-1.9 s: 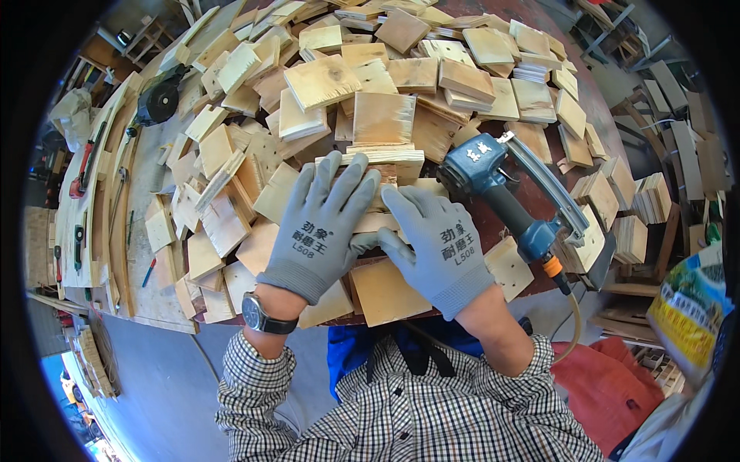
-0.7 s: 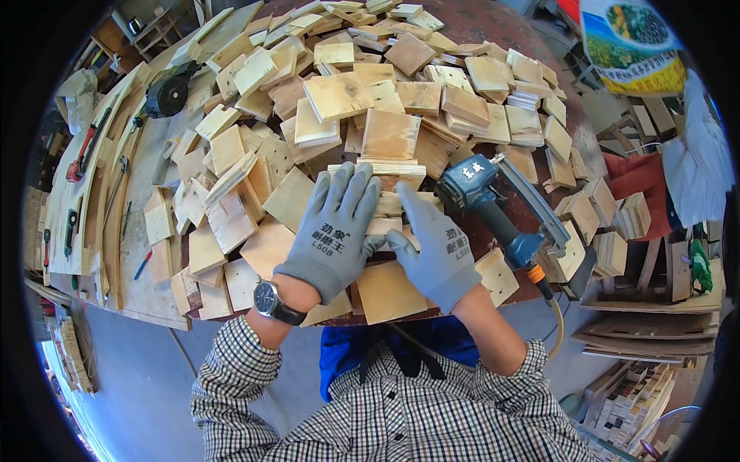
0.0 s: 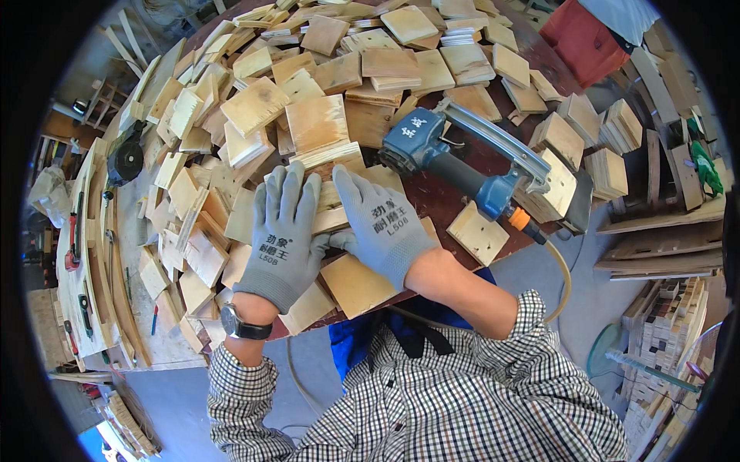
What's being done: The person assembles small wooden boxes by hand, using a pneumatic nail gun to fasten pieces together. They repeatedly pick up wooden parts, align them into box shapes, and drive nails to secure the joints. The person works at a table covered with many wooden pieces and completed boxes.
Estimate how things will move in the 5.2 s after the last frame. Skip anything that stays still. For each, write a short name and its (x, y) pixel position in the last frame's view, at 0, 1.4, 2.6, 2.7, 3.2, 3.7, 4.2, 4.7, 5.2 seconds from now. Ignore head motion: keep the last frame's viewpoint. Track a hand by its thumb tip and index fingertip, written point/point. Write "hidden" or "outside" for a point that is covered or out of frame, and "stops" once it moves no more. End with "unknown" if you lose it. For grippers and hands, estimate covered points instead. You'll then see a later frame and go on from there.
bunch of narrow plywood strips: (328, 208) (337, 208) (315, 211) (326, 201) (320, 213) (246, 217) (237, 260) (244, 268) (243, 265)
left hand: (316, 236)/(312, 176) (342, 242)/(324, 181) (354, 246)/(302, 206) (360, 246)/(310, 200) (333, 249)/(308, 200) (250, 255)/(242, 218) (258, 290)/(251, 271) (267, 301)/(263, 281) (267, 297)/(262, 276)
right hand: (341, 232)/(339, 173) (360, 219)/(344, 172) (340, 224)/(343, 185) (350, 223)/(349, 186) (355, 243)/(344, 184) (336, 252)/(319, 173) (331, 31)/outside (350, 20)/(365, 15) (341, 64)/(327, 49)

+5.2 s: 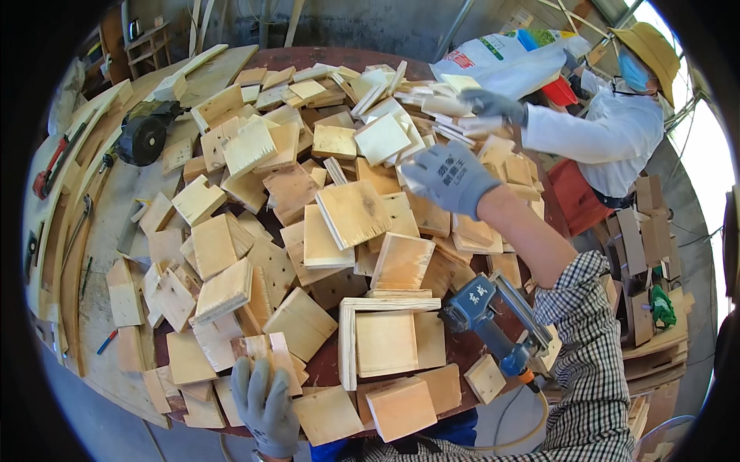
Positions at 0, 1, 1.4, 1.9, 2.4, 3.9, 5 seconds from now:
bunch of narrow plywood strips: (265, 359) (269, 363) (268, 359) (264, 354) (264, 352) (278, 369) (278, 369)
pale square plywood piece: (382, 139) (392, 121) (416, 166) (409, 134) (393, 154) (387, 318) (359, 321)
left hand: (275, 394)/(278, 374) (286, 396)/(284, 384) (280, 393)/(283, 376) (270, 387)/(274, 364) (276, 389)/(275, 362) (362, 365)/(353, 338) (335, 356)/(340, 317)
right hand: (420, 192)/(413, 169) (391, 144)/(402, 125) (420, 177)/(424, 155) (418, 159)/(424, 133) (401, 175)/(414, 160) (412, 362)/(414, 337) (370, 394)/(377, 376)

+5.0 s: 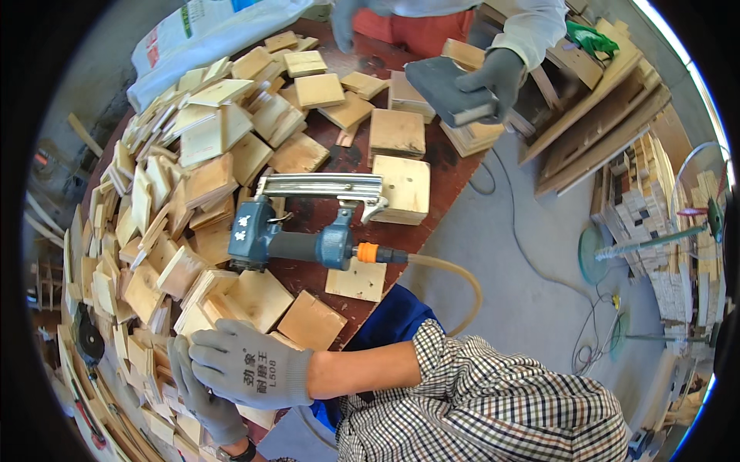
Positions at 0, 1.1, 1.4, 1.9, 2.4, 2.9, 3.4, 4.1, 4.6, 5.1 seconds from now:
left hand: (207, 363)/(181, 341) (221, 363)/(202, 336) (220, 365)/(201, 335) (224, 364)/(206, 338) (233, 363)/(212, 338) (244, 348)/(210, 320) (241, 352)/(209, 331) (239, 349)/(208, 329) (237, 350)/(207, 333) (236, 356)/(212, 342)
right hand: (217, 383)/(207, 369) (434, 201)/(417, 178) (416, 174)/(411, 154) (420, 145)/(406, 135) (417, 172)/(406, 158) (243, 339)/(223, 290) (254, 332)/(224, 302) (257, 326)/(224, 303) (257, 323)/(225, 301) (261, 316)/(226, 298)

